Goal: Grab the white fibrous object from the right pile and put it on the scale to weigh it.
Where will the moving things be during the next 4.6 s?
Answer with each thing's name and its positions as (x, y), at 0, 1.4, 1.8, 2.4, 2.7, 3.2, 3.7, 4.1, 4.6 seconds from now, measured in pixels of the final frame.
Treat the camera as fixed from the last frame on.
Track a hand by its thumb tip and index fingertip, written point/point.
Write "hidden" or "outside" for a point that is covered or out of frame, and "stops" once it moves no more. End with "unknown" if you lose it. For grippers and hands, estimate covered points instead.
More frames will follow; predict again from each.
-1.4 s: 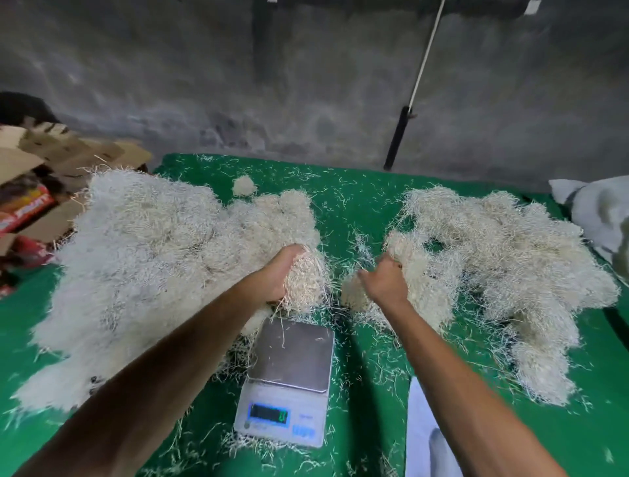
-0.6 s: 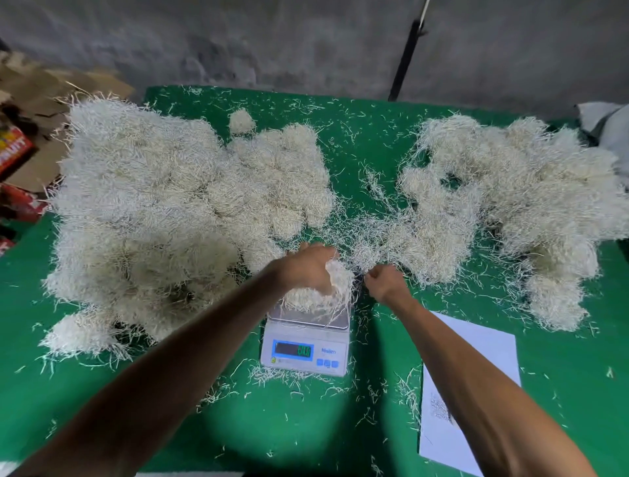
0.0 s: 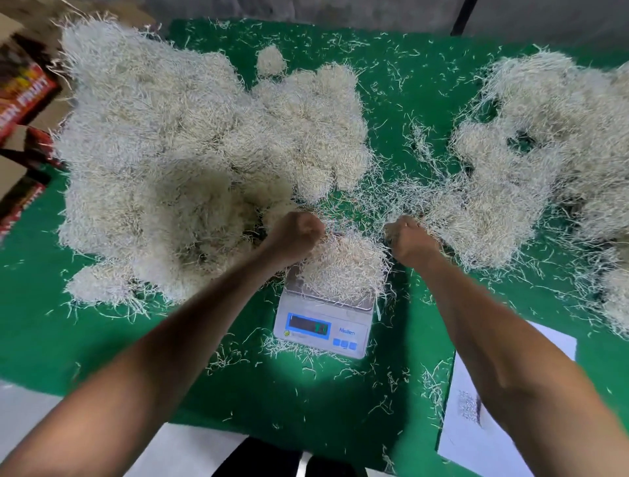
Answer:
white fibrous bundle: (342, 266) (327, 271) (314, 249) (297, 198) (265, 176) outside hidden hidden hidden
white fibrous bundle: (462, 221) (462, 221) (462, 221) (462, 221) (462, 221) (462, 221) (462, 221) (438, 219) (426, 186)
left hand: (317, 229)/(320, 233) (309, 259)/(315, 267) (293, 224)/(324, 237) (298, 205)/(318, 201) (270, 167)/(277, 163) (242, 99)/(281, 109) (302, 133)/(333, 147) (404, 168)/(413, 184) (428, 149)/(427, 170)
right hand: (400, 247)/(393, 230) (338, 250)/(349, 253) (312, 235)/(329, 224) (274, 173)/(275, 178) (236, 159)/(235, 143) outside (388, 108)/(372, 138) (424, 221)/(443, 203) (434, 187)/(461, 169)

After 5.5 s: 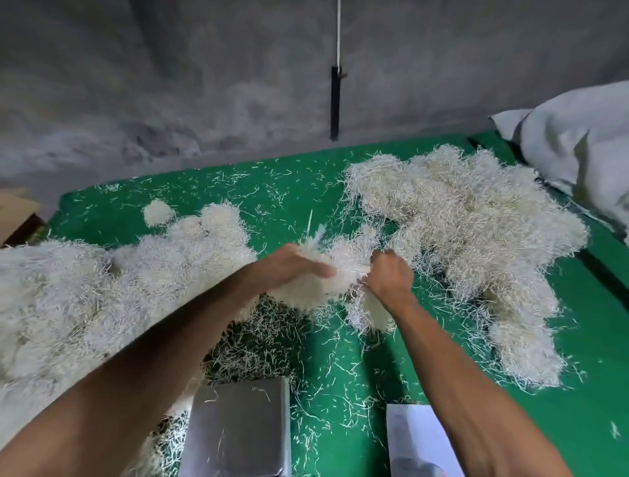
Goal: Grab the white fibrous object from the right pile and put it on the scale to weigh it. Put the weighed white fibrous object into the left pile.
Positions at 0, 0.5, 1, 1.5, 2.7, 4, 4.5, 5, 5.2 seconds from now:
white fibrous bundle: (313, 275) (270, 255) (262, 249) (289, 279) (233, 407) (241, 409) (241, 409) (243, 406) (232, 403)
white fibrous clump: (369, 285) (322, 337) (356, 312) (375, 249) (378, 262) stops
left hand: (335, 277)/(316, 273) (266, 244)/(260, 250) (259, 237)/(255, 243) (287, 271)/(263, 269) (203, 417)/(177, 457) outside outside (247, 461)/(210, 382) (227, 430)/(203, 373)
right hand: (369, 277)/(376, 266) (330, 287)/(316, 291) (335, 305)/(369, 269) (371, 259)/(397, 238) (237, 406)/(268, 383) outside/(307, 466) outside/(311, 473) (238, 413)/(252, 414) (231, 384)/(239, 400)

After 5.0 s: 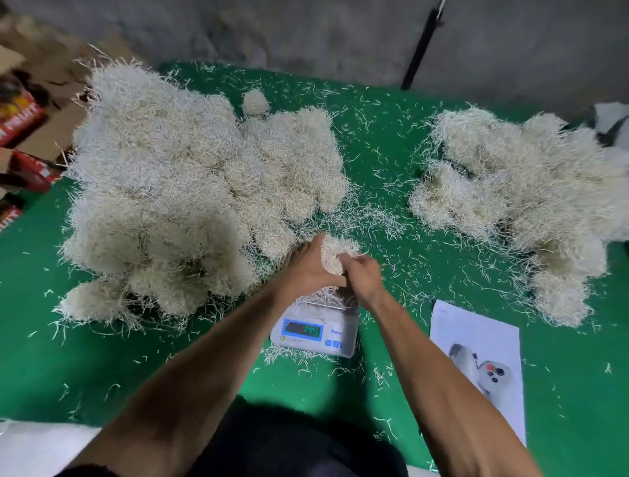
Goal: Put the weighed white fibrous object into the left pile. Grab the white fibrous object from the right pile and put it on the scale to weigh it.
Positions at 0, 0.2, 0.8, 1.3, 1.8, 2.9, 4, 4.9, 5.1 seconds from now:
white fibrous bundle: (330, 264) (328, 256) (328, 227) (336, 222) (326, 219) (330, 242) (308, 265) (310, 252) (311, 237)
left hand: (351, 284)/(323, 231) (349, 255)/(320, 223) (344, 203)/(312, 200) (352, 193)/(323, 185) (328, 203)/(317, 205) (320, 234)/(313, 241) (259, 328)/(266, 298) (315, 234)/(305, 225) (327, 211)/(285, 206)
right hand: (340, 258)/(344, 266) (346, 233)/(353, 244) (342, 191)/(352, 200) (393, 170)/(393, 178) (425, 199)/(422, 198) (335, 254)/(345, 229) (374, 333)/(386, 313) (327, 243)/(323, 247) (329, 231)/(328, 237)

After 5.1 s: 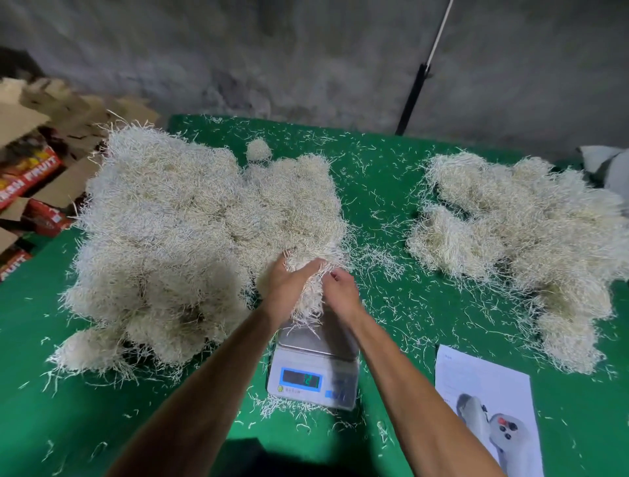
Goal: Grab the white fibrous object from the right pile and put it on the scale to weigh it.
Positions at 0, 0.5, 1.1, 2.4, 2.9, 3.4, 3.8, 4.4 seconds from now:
white fibrous bundle: (310, 280) (335, 253) (335, 255) (331, 283) (313, 274) (319, 308) stops
left hand: (324, 258)/(284, 251) (352, 235)/(323, 224) (355, 232)/(334, 235) (336, 272)/(316, 265) (309, 277)/(284, 256) (293, 317)/(275, 294) (261, 392)/(265, 357) (260, 393)/(263, 360)
right hand: (326, 275)/(325, 282) (364, 211)/(368, 224) (361, 226)/(354, 223) (364, 255)/(359, 270) (332, 286)/(345, 260) (388, 314)/(397, 307) (365, 407)/(372, 378) (363, 412)/(369, 384)

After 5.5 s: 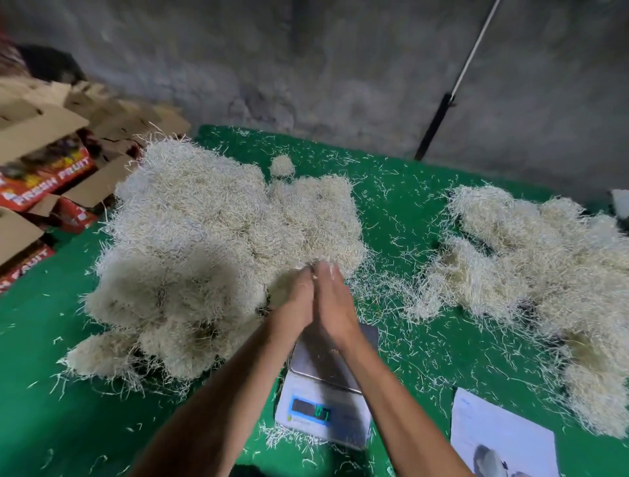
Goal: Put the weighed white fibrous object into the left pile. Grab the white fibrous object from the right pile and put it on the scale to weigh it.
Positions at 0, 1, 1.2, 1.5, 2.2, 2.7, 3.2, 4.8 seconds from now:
white fibrous bundle: (314, 275) (312, 223) (299, 154) (284, 206) hidden hidden hidden hidden
white fibrous clump: (470, 277) (470, 277) (470, 277) (470, 277) (470, 277) (442, 281) (416, 280) (414, 245)
left hand: (304, 265)/(318, 271) (290, 213)/(314, 222) (267, 194)/(270, 199) (279, 208)/(282, 206) (406, 263)/(407, 261) (428, 283)/(429, 289) (420, 246)/(412, 255) (408, 202)/(418, 206)
right hand: (319, 262)/(308, 263) (309, 198)/(306, 221) (296, 144)/(291, 143) (271, 200)/(276, 193) (407, 275)/(411, 264) (428, 294)/(421, 294) (429, 278)/(446, 257) (424, 213)/(430, 219)

